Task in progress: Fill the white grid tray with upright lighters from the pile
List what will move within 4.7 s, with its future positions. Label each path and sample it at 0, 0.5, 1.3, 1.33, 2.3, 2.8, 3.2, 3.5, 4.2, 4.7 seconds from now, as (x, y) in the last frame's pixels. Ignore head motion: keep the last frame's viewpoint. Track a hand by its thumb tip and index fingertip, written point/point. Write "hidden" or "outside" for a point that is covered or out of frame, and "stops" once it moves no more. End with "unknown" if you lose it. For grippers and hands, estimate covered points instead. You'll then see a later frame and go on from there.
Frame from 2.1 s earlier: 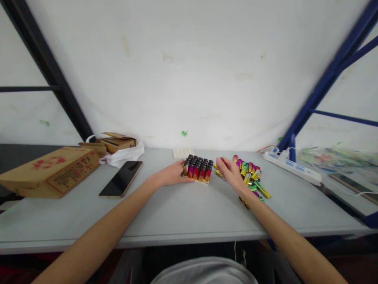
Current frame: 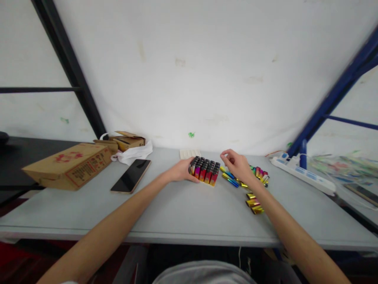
tray full of lighters: (205, 171) (203, 170) (201, 162) (201, 162) (203, 149) stops
white grid tray: (190, 154) (188, 153) (230, 165) (230, 167) (205, 182) (206, 181) (209, 182) stops
red and gold lighter: (214, 177) (211, 178) (209, 168) (209, 167) (213, 152) stops
red and gold lighter: hidden hidden (245, 161) (245, 161) (241, 165) (236, 155) (226, 154) (222, 159) (221, 162) (209, 167)
left hand: (200, 183)/(201, 163) (197, 183)/(197, 154) (197, 174)/(195, 151) (197, 173)/(194, 150) (200, 157)/(193, 142) (197, 185)/(196, 173) (201, 192)/(202, 177) (202, 191)/(202, 175) stops
right hand: (220, 157)/(219, 157) (200, 158)/(198, 156) (246, 169)/(245, 172) (246, 172)/(245, 174) (240, 160)/(240, 160) (233, 156)/(234, 156) (221, 154)/(221, 157) (216, 158)/(220, 169) (215, 161)/(216, 169) (207, 165)/(211, 170)

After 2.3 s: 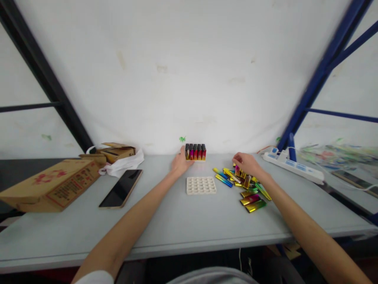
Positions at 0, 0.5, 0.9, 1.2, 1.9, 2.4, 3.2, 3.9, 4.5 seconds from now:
white grid tray: (201, 185) (202, 185) (205, 185) (206, 185) stops
red and gold lighter: (234, 164) (229, 155) (217, 156) (213, 161) (212, 164) (202, 170) (200, 169) stops
silver and gold lighter: hidden hidden hidden hidden hidden hidden hidden (233, 171) (219, 162)
left hand: (193, 161)/(185, 146) (191, 190)/(190, 177) (195, 197)/(196, 181) (197, 195)/(196, 179) (199, 195)/(198, 178) (198, 194)/(197, 177) (199, 191)/(196, 180) (199, 193)/(198, 177) (199, 193)/(197, 177)
right hand: (233, 159)/(233, 160) (226, 156)/(228, 156) (212, 155)/(213, 159) (208, 160)/(213, 171) (207, 164)/(209, 171) (200, 168)/(204, 173) (197, 170)/(201, 172) (230, 176)/(232, 174) (219, 160)/(219, 163)

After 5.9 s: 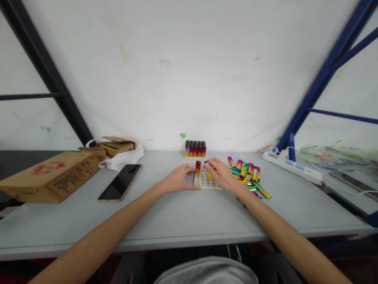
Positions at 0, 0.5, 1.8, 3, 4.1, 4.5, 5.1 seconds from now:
silver and gold lighter: (209, 170) (201, 172) (199, 169) stops
magenta and gold lighter: hidden hidden hidden (217, 153) (211, 164) (204, 172) (199, 172)
left hand: (200, 190)/(198, 174) (202, 191)/(198, 176) (304, 251)/(302, 251) (199, 188)/(197, 173) stops
right hand: (205, 164)/(209, 171) (200, 171)/(204, 173) (226, 127)/(220, 140) (213, 149)/(211, 154) (207, 158)/(212, 166) (202, 170)/(208, 176) (198, 174)/(203, 173)

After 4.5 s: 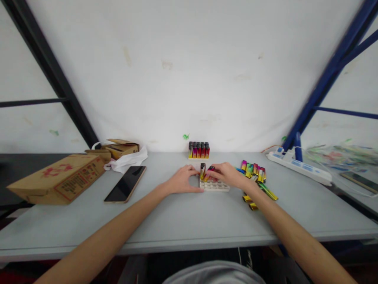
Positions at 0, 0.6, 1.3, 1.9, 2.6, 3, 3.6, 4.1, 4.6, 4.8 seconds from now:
blue and gold lighter: hidden hidden (240, 165) (228, 157) (214, 166) (216, 168) (210, 176) (202, 178) stops
right hand: (206, 172)/(212, 177) (202, 175)/(207, 174) (237, 164)/(237, 165) (225, 155)/(228, 157) (207, 165)/(213, 173) (210, 166)/(216, 173) (205, 172)/(214, 178) (200, 178)/(206, 178) (233, 170)/(232, 169) (236, 173)/(236, 172)

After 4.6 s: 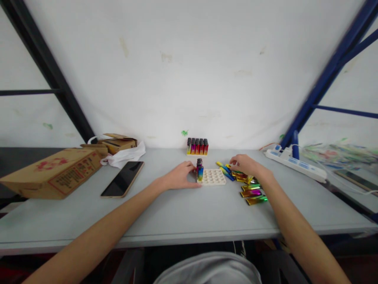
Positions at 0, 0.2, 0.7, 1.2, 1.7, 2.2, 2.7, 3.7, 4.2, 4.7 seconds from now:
green and gold lighter: (230, 166) (230, 166) (219, 158) (217, 158) (217, 161) (207, 172) (200, 176) (201, 176) (196, 177) (195, 178)
blue and gold lighter: (224, 167) (224, 167) hidden hidden hidden hidden hidden (225, 160) (221, 158) (217, 162)
right hand: (230, 166)/(230, 165) (233, 169)/(233, 168) (217, 154)/(219, 160) (211, 155)/(216, 164) (210, 159)/(216, 168) (205, 167)/(214, 175) (200, 178)/(207, 180) (227, 162)/(227, 160) (220, 151)/(219, 156) (209, 160)/(217, 169)

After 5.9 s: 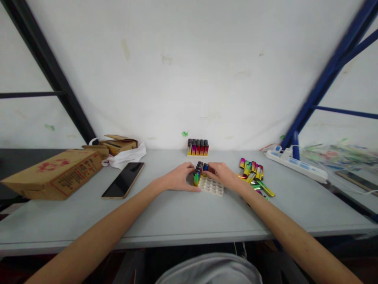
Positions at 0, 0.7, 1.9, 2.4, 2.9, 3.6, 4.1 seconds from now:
blue and gold lighter: hidden (226, 172) (223, 161) (220, 160) (207, 172) stops
right hand: (203, 172)/(208, 175) (222, 170)/(223, 169) (215, 159)/(224, 167) (213, 158)/(215, 164) (207, 169)/(212, 175) (202, 171)/(208, 173) (220, 162)/(221, 164)

